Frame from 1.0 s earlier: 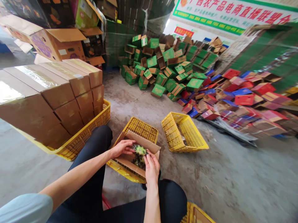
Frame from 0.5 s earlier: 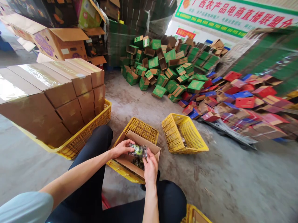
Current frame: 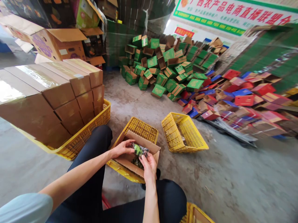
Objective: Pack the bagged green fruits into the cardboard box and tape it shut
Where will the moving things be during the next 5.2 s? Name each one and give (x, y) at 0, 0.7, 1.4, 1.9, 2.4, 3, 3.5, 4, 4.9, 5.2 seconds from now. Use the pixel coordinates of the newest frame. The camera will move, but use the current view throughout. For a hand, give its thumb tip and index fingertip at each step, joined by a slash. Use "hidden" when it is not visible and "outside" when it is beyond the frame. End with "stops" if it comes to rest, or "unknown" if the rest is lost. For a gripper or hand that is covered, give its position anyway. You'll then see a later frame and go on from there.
green fruit in clear patterned bag: (140, 151) (137, 148) (136, 150) (135, 150) (133, 151) (132, 155) (137, 151) (138, 154) (135, 153) (135, 153)
left hand: (134, 151)/(136, 141) (135, 150)/(138, 148) (134, 150)/(137, 144) (133, 150)/(137, 143) (133, 148)/(134, 140) (135, 147)/(138, 147) (133, 150)/(133, 146) (131, 148)/(132, 145) (127, 153)/(132, 147) (127, 154)/(132, 149)
right hand: (143, 155)/(144, 152) (139, 157)/(139, 157) (140, 157)/(140, 155) (141, 155)/(141, 150) (140, 155)/(138, 151) (139, 155)/(138, 152) (147, 154)/(146, 152) (140, 159)/(140, 156) (136, 153)/(136, 149) (137, 151)/(135, 147)

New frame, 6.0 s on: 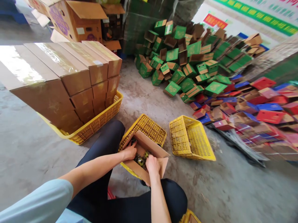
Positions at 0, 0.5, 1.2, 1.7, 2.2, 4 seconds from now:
left hand: (136, 156)/(138, 155) (136, 156)/(138, 154) (135, 155)/(138, 152) (133, 154)/(135, 152) (132, 153)/(134, 147) (133, 159)/(138, 153)
right hand: (148, 160)/(147, 157) (140, 160)/(140, 158) (144, 162)/(140, 160) (137, 158)/(137, 151) (143, 157)/(142, 158) (149, 165)/(149, 161)

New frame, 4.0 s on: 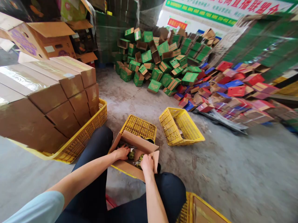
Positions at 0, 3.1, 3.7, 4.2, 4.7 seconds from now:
green fruit in clear patterned bag: hidden hidden hidden (132, 158) (141, 155)

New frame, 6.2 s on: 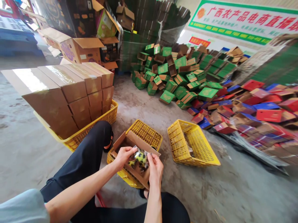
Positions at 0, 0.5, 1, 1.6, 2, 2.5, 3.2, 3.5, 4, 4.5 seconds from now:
green fruit in clear patterned bag: (141, 157) (144, 158) (143, 159) (142, 160) (142, 161) (142, 162) (141, 161) (140, 159) (137, 156) (135, 160)
left hand: (138, 147)/(137, 154) (139, 156)/(140, 150) (136, 153)/(139, 152) (134, 152)/(135, 154) (135, 149)/(133, 153) (138, 155)/(138, 154) (137, 150)/(134, 153) (138, 152)/(136, 146) (134, 150)/(134, 148) (130, 162)/(136, 152)
right hand: (148, 153)/(147, 154) (152, 155)/(151, 156) (150, 155)/(149, 156) (149, 156)/(147, 159) (149, 157)/(147, 160) (149, 156)/(147, 158) (148, 156)/(148, 152) (145, 155)/(146, 150) (145, 159)/(144, 155) (140, 163)/(137, 160)

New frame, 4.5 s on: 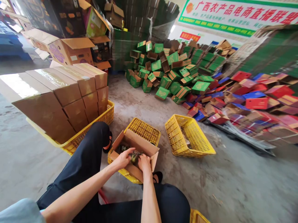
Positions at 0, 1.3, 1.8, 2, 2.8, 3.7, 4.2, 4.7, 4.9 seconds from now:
green fruit in clear patterned bag: hidden (140, 153) (140, 154) (140, 153) (139, 152) (140, 151) (139, 151) (139, 152) (135, 149)
left hand: (130, 159)/(135, 149) (139, 154)/(139, 149) (136, 150)/(133, 152) (135, 148)/(133, 150) (136, 151)/(137, 148) (137, 156)/(138, 146) (140, 158)/(141, 148) (140, 155)/(140, 149) (138, 150)/(135, 148)
right hand: (140, 160)/(138, 157) (146, 149)/(146, 151) (149, 149)/(147, 152) (149, 149)/(148, 152) (145, 149)/(143, 149) stops

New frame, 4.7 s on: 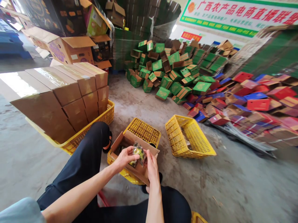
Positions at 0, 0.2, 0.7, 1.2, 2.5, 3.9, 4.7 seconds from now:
green fruit in clear patterned bag: (139, 153) (135, 150) (139, 150) (137, 151) (137, 151) (135, 159) (132, 157)
left hand: (140, 156)/(140, 151) (139, 151)/(135, 149) (133, 143)/(133, 142) (134, 145)/(135, 146) (133, 143)/(134, 144) (132, 146)/(132, 143) (132, 147)/(132, 144)

